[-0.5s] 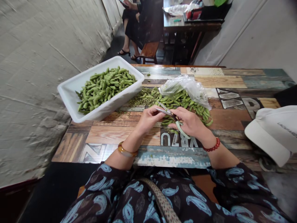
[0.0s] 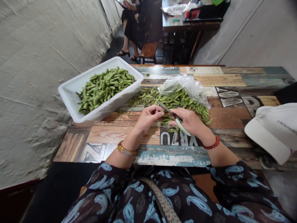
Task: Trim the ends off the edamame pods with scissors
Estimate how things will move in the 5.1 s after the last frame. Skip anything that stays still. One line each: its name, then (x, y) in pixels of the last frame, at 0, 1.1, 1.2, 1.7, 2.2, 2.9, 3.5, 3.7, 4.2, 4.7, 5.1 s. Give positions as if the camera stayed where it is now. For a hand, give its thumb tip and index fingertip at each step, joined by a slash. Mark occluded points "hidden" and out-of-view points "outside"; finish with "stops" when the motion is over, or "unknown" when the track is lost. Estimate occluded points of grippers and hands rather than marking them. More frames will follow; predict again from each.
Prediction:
scissors with pale green handles: (174, 116) (172, 114) (171, 114) (174, 110) (178, 109) (179, 107) (177, 107) (177, 110) (179, 108) (180, 107) (177, 114)
right hand: (170, 122)/(168, 112) (166, 122)/(165, 109) (166, 122)/(165, 110) (169, 118)/(169, 108) (172, 115)/(173, 104) (173, 114)/(174, 103) (171, 117)/(172, 106) (171, 117)/(172, 106) (173, 114)/(174, 105) (174, 113)/(175, 103) (171, 122)/(169, 108)

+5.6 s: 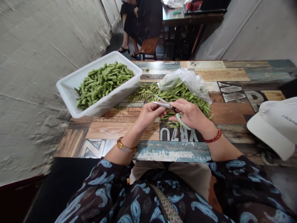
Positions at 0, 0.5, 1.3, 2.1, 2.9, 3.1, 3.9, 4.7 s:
scissors with pale green handles: (174, 110) (171, 111) (175, 112) (200, 106) (201, 138) (196, 140) (171, 140) (175, 137)
handful of green edamame pods: (160, 108) (158, 108) (160, 107) (157, 114) (158, 117) (158, 128) (152, 138) (147, 137)
left hand: (168, 109)/(168, 110) (166, 108)/(167, 109) (167, 109)/(165, 112) (164, 114)/(162, 116) (166, 119)/(164, 120) (163, 129)/(162, 125) (163, 141)/(164, 137) (159, 139)/(157, 136)
right hand: (170, 119)/(166, 107) (168, 120)/(165, 107) (170, 118)/(167, 110) (193, 110)/(186, 98) (200, 137)/(192, 127) (194, 141)/(186, 130) (169, 149)/(164, 135) (170, 145)/(169, 132)

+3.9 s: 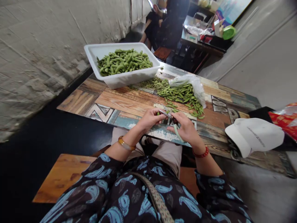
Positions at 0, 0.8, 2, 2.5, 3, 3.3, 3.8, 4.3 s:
scissors with pale green handles: (173, 120) (175, 119) (170, 122) (171, 121) (188, 117) (199, 114) (197, 91) (198, 91)
handful of green edamame pods: (158, 113) (155, 112) (157, 114) (157, 114) (156, 113) (164, 103) (168, 91) hidden
left hand: (168, 116)/(167, 116) (166, 113)/(163, 113) (167, 116)/(164, 115) (167, 117)/(164, 117) (162, 106)/(159, 109) (171, 101)/(172, 99) (172, 92)/(173, 92) (175, 95)/(174, 96)

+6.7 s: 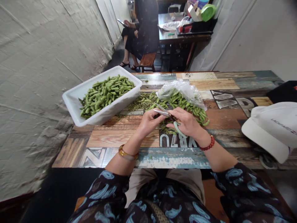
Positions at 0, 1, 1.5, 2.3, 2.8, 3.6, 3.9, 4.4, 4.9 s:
scissors with pale green handles: (171, 118) (171, 118) (171, 119) (172, 114) (172, 115) (177, 111) (177, 111) (172, 115) (172, 116)
left hand: (168, 116)/(169, 116) (165, 115)/(164, 119) (166, 116)/(165, 119) (159, 109)/(157, 110) (163, 110)/(160, 114) (168, 117)/(168, 117) (165, 115)/(163, 117) (163, 110)/(161, 114) (166, 114)/(165, 114)
right hand: (167, 126)/(165, 113) (166, 127)/(164, 113) (167, 127)/(165, 114) (166, 126)/(167, 110) (167, 124)/(167, 112) (171, 116)/(173, 105) (170, 117)/(172, 106) (166, 126)/(167, 111) (166, 126)/(166, 113)

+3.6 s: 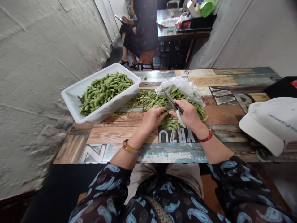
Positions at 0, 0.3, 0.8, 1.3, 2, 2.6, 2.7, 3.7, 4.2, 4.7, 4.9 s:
scissors with pale green handles: (175, 107) (176, 107) (171, 111) (170, 112) (171, 111) (170, 112) (170, 111) (175, 107) (175, 108) (171, 111) (170, 112)
handful of green edamame pods: (161, 113) (157, 112) (154, 108) (155, 110) (151, 110) (156, 116) (156, 115) (152, 109) (150, 107) (151, 109) (152, 109)
left hand: (166, 114)/(167, 114) (164, 111)/(162, 113) (162, 106)/(160, 110) (165, 110)/(164, 110) (156, 104)/(153, 105) (164, 108)/(161, 110) (163, 108)/(160, 110) (161, 114)/(161, 115) (159, 107)/(156, 109) (160, 108)/(157, 108) (161, 108)/(159, 109)
right hand: (169, 112)/(171, 102) (168, 113)/(170, 102) (165, 121)/(165, 107) (165, 122)/(165, 109) (165, 122)/(166, 107) (164, 122)/(165, 107) (165, 121)/(165, 108) (169, 113)/(170, 102) (168, 114)/(169, 103) (166, 119)/(166, 106) (165, 122)/(165, 107)

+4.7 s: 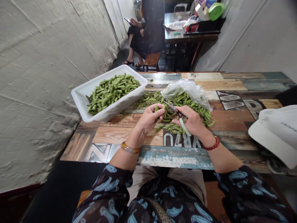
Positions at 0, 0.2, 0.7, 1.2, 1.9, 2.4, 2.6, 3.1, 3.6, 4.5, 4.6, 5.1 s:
scissors with pale green handles: (178, 113) (177, 114) (176, 115) (179, 113) (178, 113) (177, 114) (177, 115) (181, 111) (181, 112) (182, 110) stops
handful of green edamame pods: (157, 111) (158, 111) (160, 112) (157, 111) (157, 112) (159, 112) (160, 113) (149, 109) hidden hidden hidden hidden
left hand: (167, 110)/(164, 110) (169, 111)/(166, 112) (170, 113)/(170, 113) (168, 110)/(164, 109) (166, 109)/(162, 108) (170, 112)/(165, 110) (169, 112)/(164, 110) (152, 104)/(149, 103) (116, 82)/(110, 74) (165, 115)/(169, 116) (163, 115)/(165, 114) (159, 111)/(155, 108)
right hand: (172, 121)/(173, 109) (171, 125)/(171, 110) (170, 127)/(170, 110) (173, 120)/(174, 108) (170, 124)/(172, 108) (171, 123)/(172, 111) (171, 123)/(171, 111) (174, 116)/(176, 107) (174, 117)/(176, 108) (175, 115)/(177, 106) stops

